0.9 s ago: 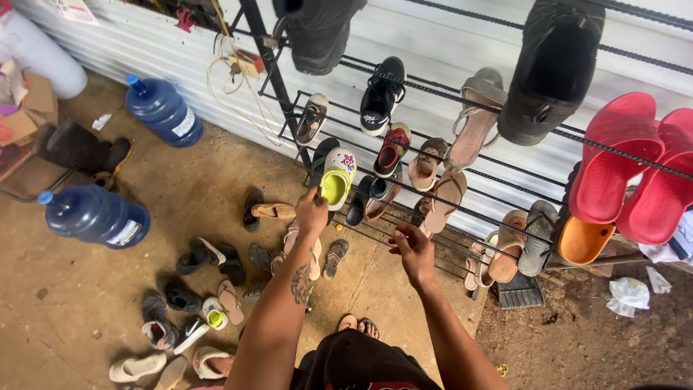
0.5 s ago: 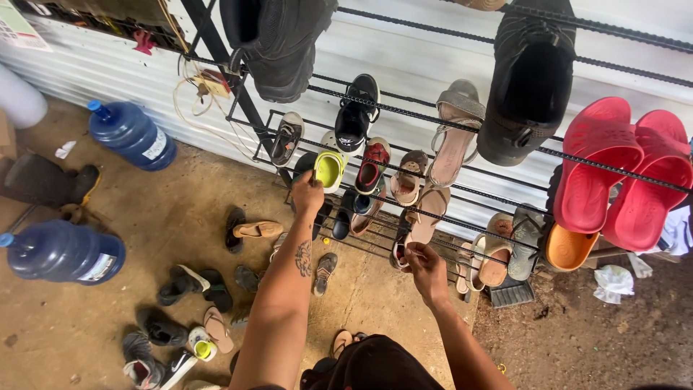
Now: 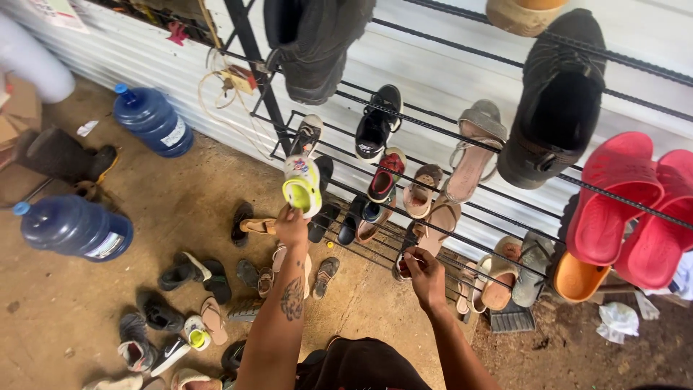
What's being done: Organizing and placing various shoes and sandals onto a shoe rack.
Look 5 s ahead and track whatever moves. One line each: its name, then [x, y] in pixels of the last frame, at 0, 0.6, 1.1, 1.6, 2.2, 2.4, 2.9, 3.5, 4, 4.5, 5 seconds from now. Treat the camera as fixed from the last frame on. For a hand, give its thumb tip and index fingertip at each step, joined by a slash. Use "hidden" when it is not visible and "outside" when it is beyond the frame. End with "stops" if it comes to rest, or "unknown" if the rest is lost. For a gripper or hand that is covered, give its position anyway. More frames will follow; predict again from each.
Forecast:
white and lime green clog: [302, 184] [291, 124] [308, 118] [312, 116] [310, 132] [310, 132] hidden hidden hidden hidden hidden
left hand: [299, 206]/[294, 198] [284, 137]/[277, 125] [296, 127]/[294, 122] [298, 126]/[283, 119] [282, 260]/[283, 270] [245, 300]/[245, 298] [204, 389]/outside outside outside outside outside
right hand: [408, 255]/[406, 252] [387, 248]/[385, 244] [385, 247]/[384, 244] [380, 247]/[378, 244] [318, 285]/[319, 280] [292, 323]/[295, 312] [304, 383]/[308, 368] outside outside outside outside

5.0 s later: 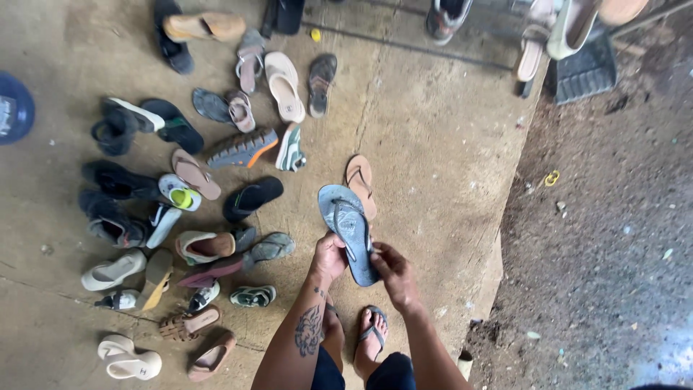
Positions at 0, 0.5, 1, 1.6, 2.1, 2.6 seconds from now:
dark gray flip-flop: [349, 233] [280, 222] [320, 151] [437, 70] [457, 18] [442, 34]
left hand: [341, 242]/[362, 222] [272, 232]/[301, 209] [291, 166]/[307, 152] [341, 113]/[338, 109] [348, 113]/[343, 111] [342, 150]/[336, 135]
right hand: [373, 257]/[372, 246] [319, 263]/[315, 255] [340, 202]/[335, 193] [435, 102]/[437, 97] [451, 48]/[454, 40] [435, 42]/[442, 34]

